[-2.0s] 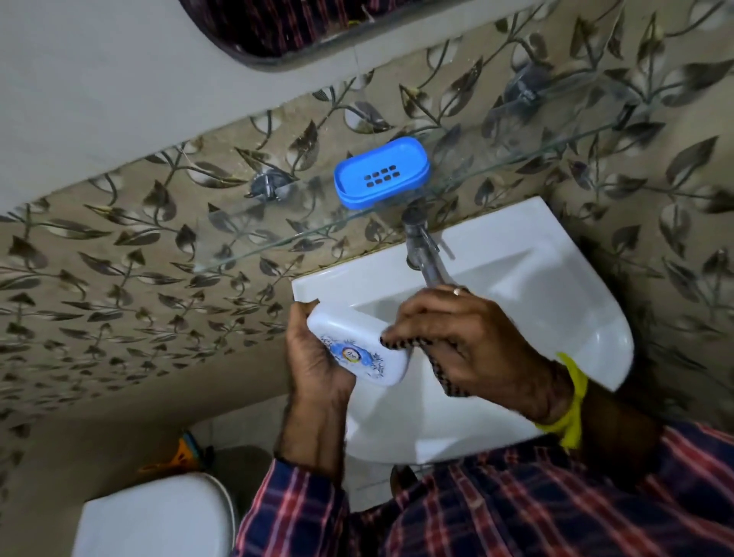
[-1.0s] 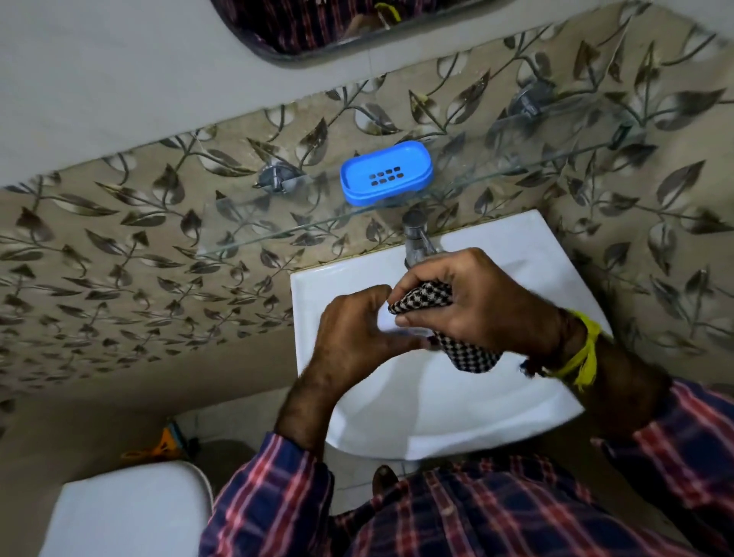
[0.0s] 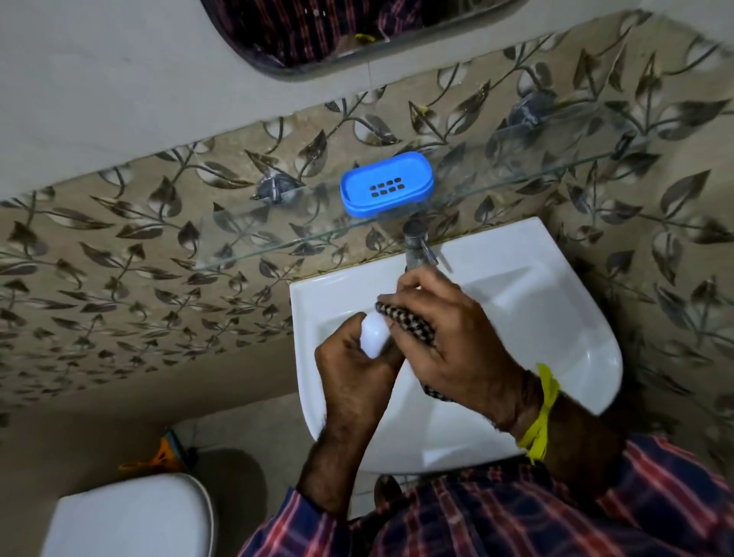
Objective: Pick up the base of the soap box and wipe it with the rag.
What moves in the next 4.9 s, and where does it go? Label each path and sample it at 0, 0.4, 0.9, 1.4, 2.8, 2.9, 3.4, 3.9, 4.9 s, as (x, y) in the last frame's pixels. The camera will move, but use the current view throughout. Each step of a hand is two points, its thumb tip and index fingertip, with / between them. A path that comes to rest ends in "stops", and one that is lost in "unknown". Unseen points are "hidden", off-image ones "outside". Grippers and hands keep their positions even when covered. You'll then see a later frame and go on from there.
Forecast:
white soap box lid with printed design: (375, 334) (379, 329) (388, 339) (376, 336) (367, 347) (370, 344) (388, 366) (369, 342) (389, 358)
black and white checkered rag: (415, 330) (427, 346) (441, 346) (411, 333) (393, 346) (404, 339) (444, 364) (450, 348) (419, 364)
left hand: (406, 334)/(383, 353) (414, 326)/(393, 338) (420, 347)/(400, 326) (414, 344)/(373, 348) (408, 356)/(373, 344) (407, 346)/(373, 345) (412, 352)/(388, 341) (386, 341)/(375, 310) (340, 310)/(379, 295)
right hand: (392, 316)/(382, 299) (400, 306)/(393, 293) (394, 330)/(382, 301) (407, 331)/(384, 308) (405, 340)/(365, 326) (415, 332)/(366, 315) (413, 312)/(406, 304) (436, 299)/(433, 298) (409, 359)/(382, 334)

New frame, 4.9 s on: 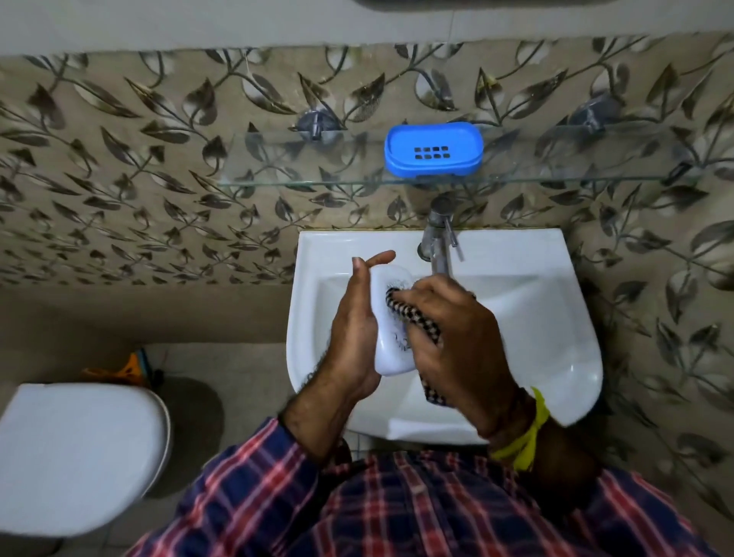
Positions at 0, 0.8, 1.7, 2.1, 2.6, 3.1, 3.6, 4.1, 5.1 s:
white soap box lid with printed design: (392, 319) (388, 283) (398, 305) (402, 303) (401, 305) (395, 287) (378, 266) (398, 296) (386, 320)
black and white checkered rag: (424, 330) (417, 354) (431, 311) (438, 303) (440, 313) (438, 320) (436, 339) (438, 312) (417, 333)
left hand: (357, 261)/(398, 257) (354, 227)/(385, 228) (370, 243)/(405, 242) (386, 237)/(413, 241) (380, 248)/(411, 246) (373, 232)/(407, 231) (348, 213)/(383, 217) (376, 240)/(410, 240) (350, 261)/(394, 260)
right hand: (416, 323)/(395, 293) (402, 343)/(388, 316) (422, 303)/(408, 279) (424, 288)/(412, 262) (423, 295)/(414, 267) (424, 308)/(411, 279) (425, 328)/(410, 302) (429, 299)/(419, 272) (404, 322)/(385, 296)

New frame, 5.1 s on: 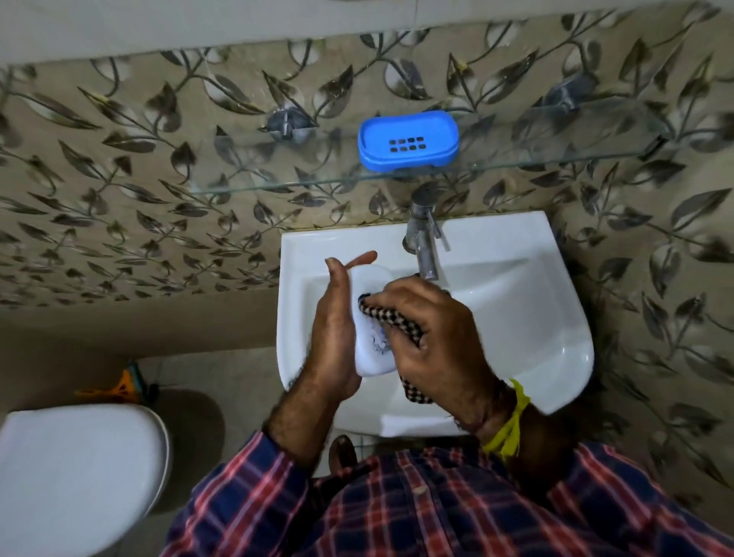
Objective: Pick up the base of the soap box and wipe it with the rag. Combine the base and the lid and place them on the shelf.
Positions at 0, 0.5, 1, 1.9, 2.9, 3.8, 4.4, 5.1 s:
white soap box lid with printed design: (373, 320) (385, 340) (360, 337) (364, 302) (308, 277) (373, 229) (331, 179) (348, 208)
blue slotted soap box base: (408, 141) (408, 141) (408, 141) (408, 141) (408, 141) (408, 141) (406, 143) (445, 184)
black and white checkered rag: (405, 332) (471, 353) (448, 354) (448, 310) (337, 251) (340, 247) (343, 242) (343, 242)
left hand: (332, 263)/(377, 258) (394, 322)/(393, 305) (387, 333)/(364, 297) (363, 283)/(388, 280) (337, 276)/(295, 253) (410, 245)/(364, 192) (368, 187)/(309, 136) (330, 165)/(336, 157)
right hand: (391, 322)/(369, 297) (464, 306)/(464, 298) (464, 314)/(465, 313) (473, 272)/(469, 276) (360, 239)/(370, 226) (431, 189)/(433, 189) (409, 169)/(410, 93) (447, 204)/(439, 161)

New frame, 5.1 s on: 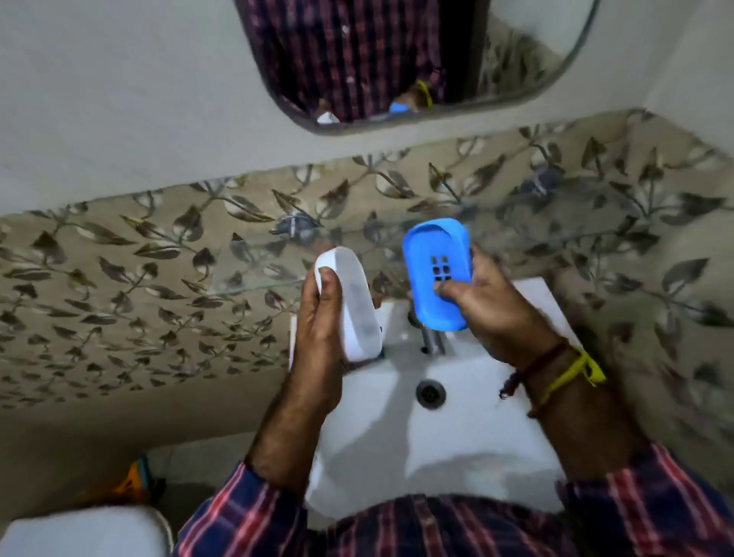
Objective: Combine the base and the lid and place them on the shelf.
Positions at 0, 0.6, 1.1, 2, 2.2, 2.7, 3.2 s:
white soap box lid with printed design: (350, 304) (387, 346) (389, 332) (404, 313) (404, 328) (401, 209) (409, 220)
blue slotted soap box base: (438, 274) (418, 337) (413, 332) (423, 305) (423, 313) (402, 247) (412, 252)
left hand: (331, 274)/(338, 258) (390, 316)/(380, 285) (391, 306)/(377, 273) (407, 289)/(391, 262) (403, 297)/(366, 277) (385, 214)/(359, 208) (406, 243)/(380, 224)
right hand: (442, 292)/(430, 255) (411, 331)/(415, 300) (407, 323)/(405, 289) (412, 309)/(397, 282) (407, 364)/(417, 306) (415, 201)/(435, 198) (429, 204)/(451, 207)

